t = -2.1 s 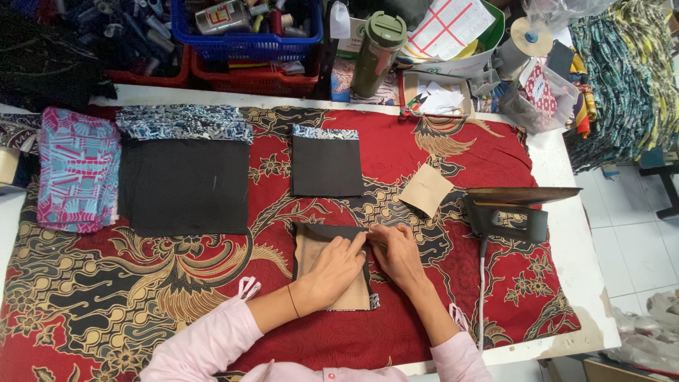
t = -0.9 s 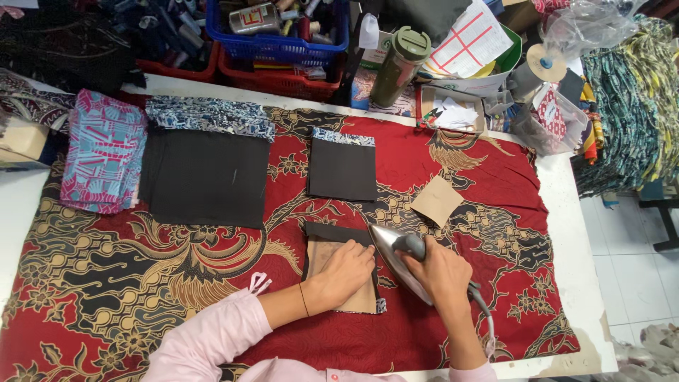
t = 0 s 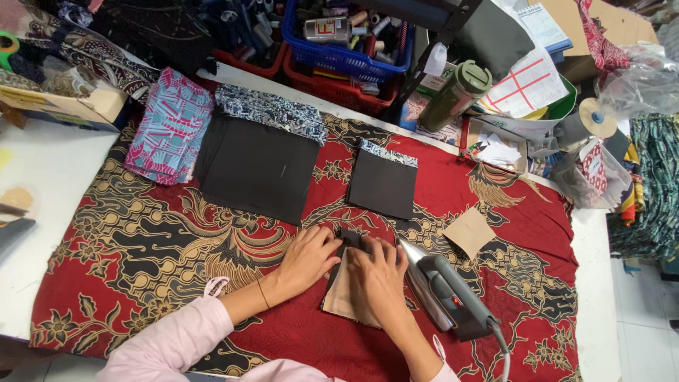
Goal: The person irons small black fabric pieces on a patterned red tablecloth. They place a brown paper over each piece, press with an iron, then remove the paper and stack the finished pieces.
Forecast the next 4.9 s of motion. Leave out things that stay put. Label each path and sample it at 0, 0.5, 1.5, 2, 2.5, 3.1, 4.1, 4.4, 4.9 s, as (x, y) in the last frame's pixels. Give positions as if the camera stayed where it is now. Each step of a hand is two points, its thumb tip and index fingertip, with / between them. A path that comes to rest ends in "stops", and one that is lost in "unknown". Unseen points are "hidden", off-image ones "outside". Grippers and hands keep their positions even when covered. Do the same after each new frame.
clothes iron with dark handle: (446, 294) (446, 294) (446, 294) (446, 294) (419, 258) (386, 251) (562, 273) stops
small brown paper square: (469, 232) (469, 232) (469, 232) (469, 232) (469, 232) (469, 232) (469, 232) (496, 226) (479, 217)
right hand: (352, 268)/(354, 246) (360, 228)/(361, 221) (350, 247)/(347, 235) (382, 264)/(392, 240) (396, 246)/(424, 247) (361, 253)/(385, 241) (561, 278)/(559, 284) (473, 254)/(488, 246) (482, 230)/(481, 218)

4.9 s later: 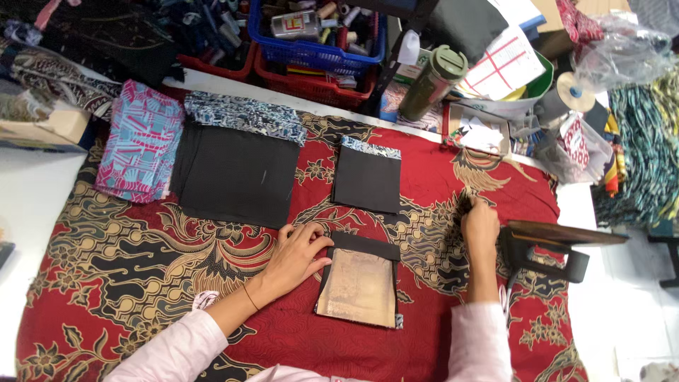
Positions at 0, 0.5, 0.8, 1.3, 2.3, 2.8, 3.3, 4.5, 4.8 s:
small brown paper square: (468, 201) (379, 253) (376, 269) (351, 248) hidden hidden hidden (435, 256) (435, 256)
large brown paper template: (358, 286) (358, 286) (358, 286) (358, 286) hidden hidden (459, 232) stops
small black fabric piece with patterned trim: (359, 279) (359, 279) (359, 279) (359, 279) (342, 249) (328, 259) (339, 269) (352, 274) (358, 262)
left hand: (329, 264)/(329, 245) (326, 263)/(326, 245) (327, 263)/(327, 246) (326, 261)/(322, 227) (320, 260)/(331, 244) (310, 261)/(321, 243) (301, 322)/(300, 312) (319, 289)/(320, 282) (330, 260)/(330, 253)
right hand: (472, 213)/(471, 201) (382, 268)/(369, 237) (378, 280)/(365, 252) (343, 254)/(342, 226) unknown

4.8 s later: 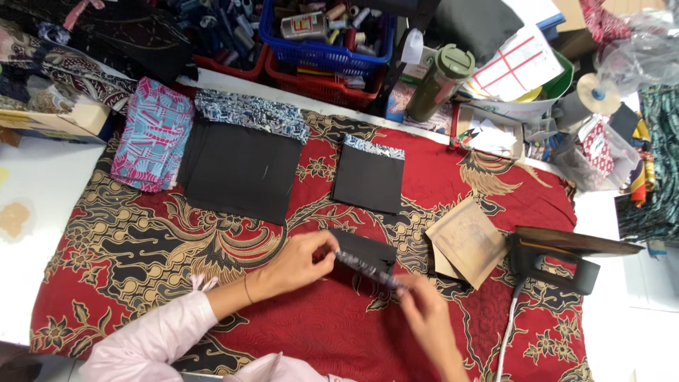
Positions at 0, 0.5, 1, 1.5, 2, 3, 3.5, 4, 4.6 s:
small black fabric piece with patterned trim: (364, 261) (371, 162) (372, 164) (374, 162) (377, 162) (376, 161) (368, 164) stops
left hand: (333, 257)/(334, 250) (355, 120)/(352, 124) (353, 122)/(344, 116) (363, 198)/(361, 181) (336, 185)/(337, 185) (348, 189)/(345, 189) (370, 156)/(374, 128) (335, 131)/(339, 120) (277, 120)/(273, 114)
right hand: (402, 294)/(400, 283) (405, 140)/(406, 142) (406, 146)/(421, 144) (395, 189)/(401, 183) (403, 203)/(396, 195) (404, 204)/(400, 195) (374, 163)/(392, 132) (386, 183)/(413, 148) (536, 274)/(571, 281)

